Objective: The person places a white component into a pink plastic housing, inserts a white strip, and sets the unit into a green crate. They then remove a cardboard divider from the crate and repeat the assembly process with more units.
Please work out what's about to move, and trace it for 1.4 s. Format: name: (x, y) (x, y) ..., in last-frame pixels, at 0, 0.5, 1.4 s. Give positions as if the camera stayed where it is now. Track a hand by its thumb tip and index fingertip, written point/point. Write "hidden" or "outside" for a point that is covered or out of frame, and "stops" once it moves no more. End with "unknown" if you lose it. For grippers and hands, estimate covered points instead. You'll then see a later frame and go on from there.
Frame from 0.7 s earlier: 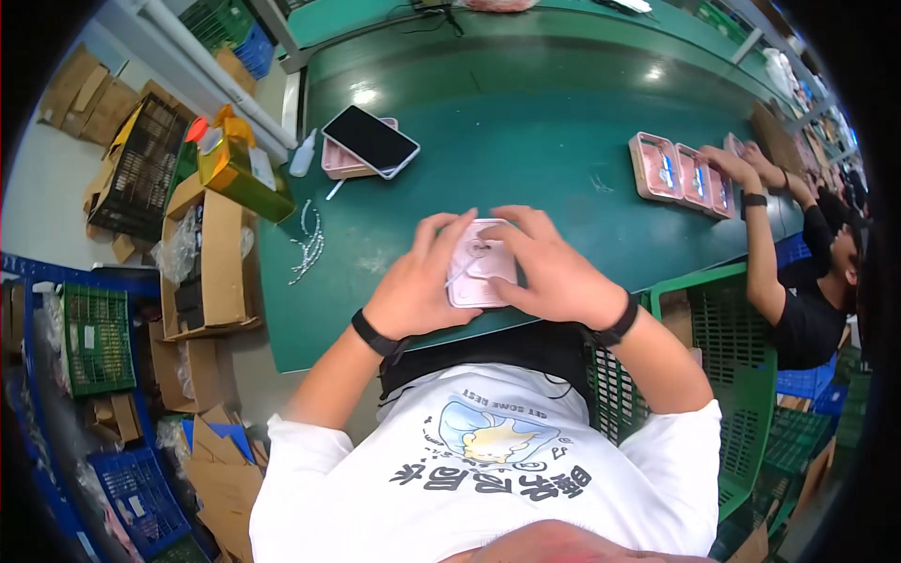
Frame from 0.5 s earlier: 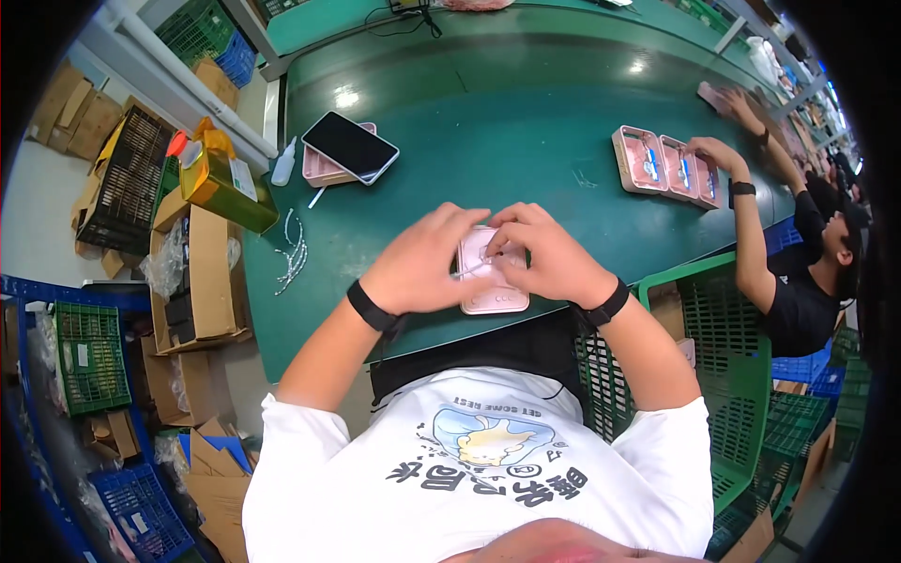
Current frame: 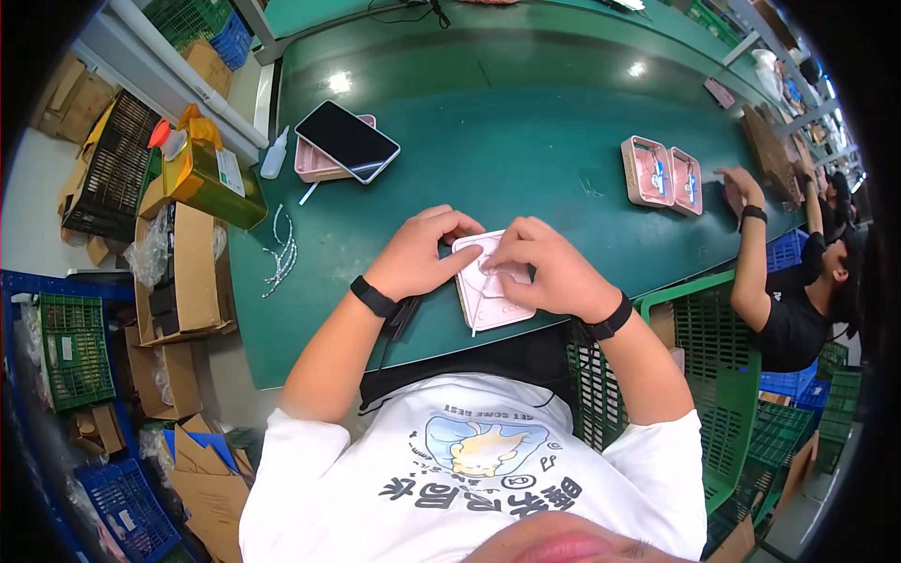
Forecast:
thin white strip with wire: (479, 305) (492, 279) (514, 234)
right hand: (510, 282)/(496, 269) (496, 272)/(495, 264) (497, 262)/(498, 244)

